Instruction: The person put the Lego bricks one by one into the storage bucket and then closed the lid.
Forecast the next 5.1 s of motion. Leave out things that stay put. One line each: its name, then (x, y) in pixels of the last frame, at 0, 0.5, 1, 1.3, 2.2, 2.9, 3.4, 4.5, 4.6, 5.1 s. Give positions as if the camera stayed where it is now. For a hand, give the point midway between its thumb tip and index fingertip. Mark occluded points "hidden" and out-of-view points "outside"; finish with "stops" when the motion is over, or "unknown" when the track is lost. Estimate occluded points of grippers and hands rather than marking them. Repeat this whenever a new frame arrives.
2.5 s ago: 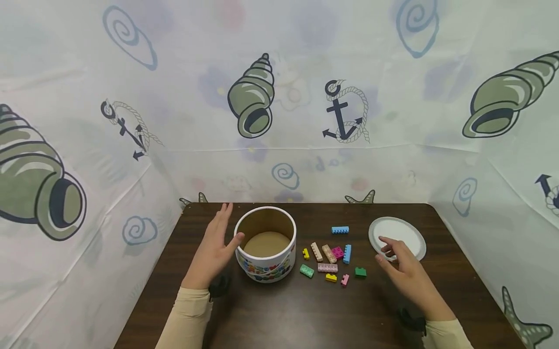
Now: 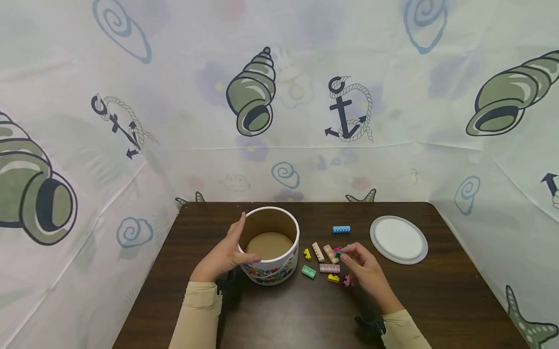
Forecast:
dark green Lego brick: (339, 255) (303, 229) (275, 209) (274, 210) hidden (270, 255) stops
right hand: (333, 254) (298, 223) (268, 205) (267, 207) (262, 204) (274, 206) (277, 246) (343, 249) (342, 251) (341, 254)

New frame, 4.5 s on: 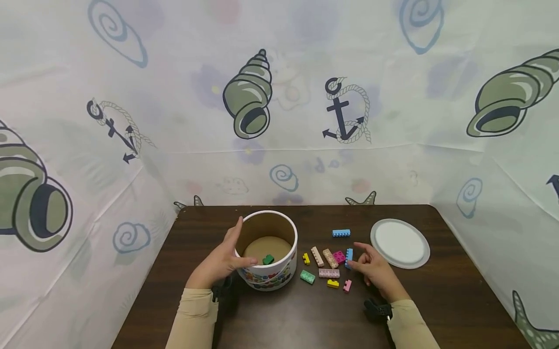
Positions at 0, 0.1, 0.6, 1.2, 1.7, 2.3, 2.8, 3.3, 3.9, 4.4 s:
long blue Lego brick: (349, 257) (349, 257) (350, 257) (354, 256) (361, 252) (335, 236) (297, 205) (278, 207) (275, 210) (260, 226)
right hand: (343, 251) (342, 253) (341, 256) (344, 254) (355, 247) (328, 223) (287, 200) (271, 205) (264, 203) (266, 201)

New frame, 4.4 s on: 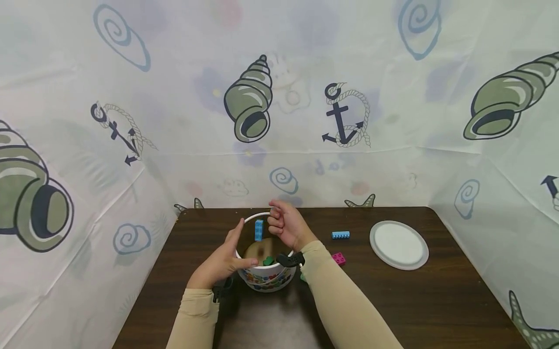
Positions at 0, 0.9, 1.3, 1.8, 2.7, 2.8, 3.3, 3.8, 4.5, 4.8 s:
long blue Lego brick: (259, 230) (261, 275) stops
magenta square Lego brick: (338, 258) (338, 258) (338, 258) (338, 258) (338, 258) (338, 258) (338, 258) (343, 272) (361, 259) (357, 261)
right hand: (265, 205) (279, 201) (281, 226) (313, 253) (345, 256) (342, 258) (333, 268) (334, 265) (349, 253) (350, 254)

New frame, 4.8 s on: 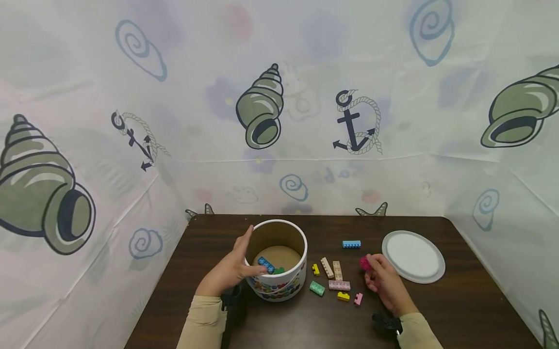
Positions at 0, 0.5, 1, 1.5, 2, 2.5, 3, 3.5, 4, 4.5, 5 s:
magenta square Lego brick: (365, 263) (356, 249) (323, 252) (300, 204) (291, 209) (288, 207) (286, 221) hidden hidden hidden hidden
right hand: (359, 257) (349, 248) (318, 242) (297, 199) (285, 203) (279, 202) (275, 202) (276, 205) (273, 210) (291, 212) (332, 229)

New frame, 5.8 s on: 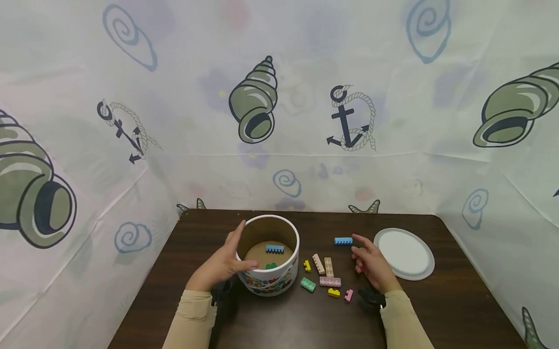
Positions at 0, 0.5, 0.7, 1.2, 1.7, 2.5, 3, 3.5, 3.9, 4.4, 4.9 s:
long blue Lego brick: (343, 240) (339, 247) (339, 247) (344, 251) (358, 252) (353, 245) (350, 244) (317, 226) (278, 212) (277, 216) (274, 224)
right hand: (345, 240) (340, 244) (335, 246) (334, 254) (350, 241) (347, 243) (346, 236) (308, 214) (275, 202) (269, 204) (265, 204)

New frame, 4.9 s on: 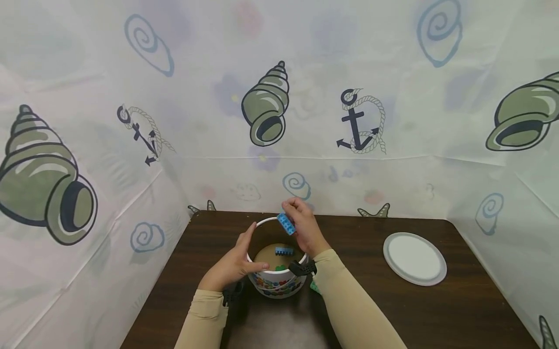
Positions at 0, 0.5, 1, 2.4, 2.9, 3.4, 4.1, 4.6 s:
long light pink Lego brick: (339, 285) (339, 285) (339, 285) (339, 285) (340, 283) (349, 271) (364, 274) (350, 259)
right hand: (275, 206) (271, 213) (289, 208) (337, 282) (338, 282) (347, 270) (359, 264) (341, 246)

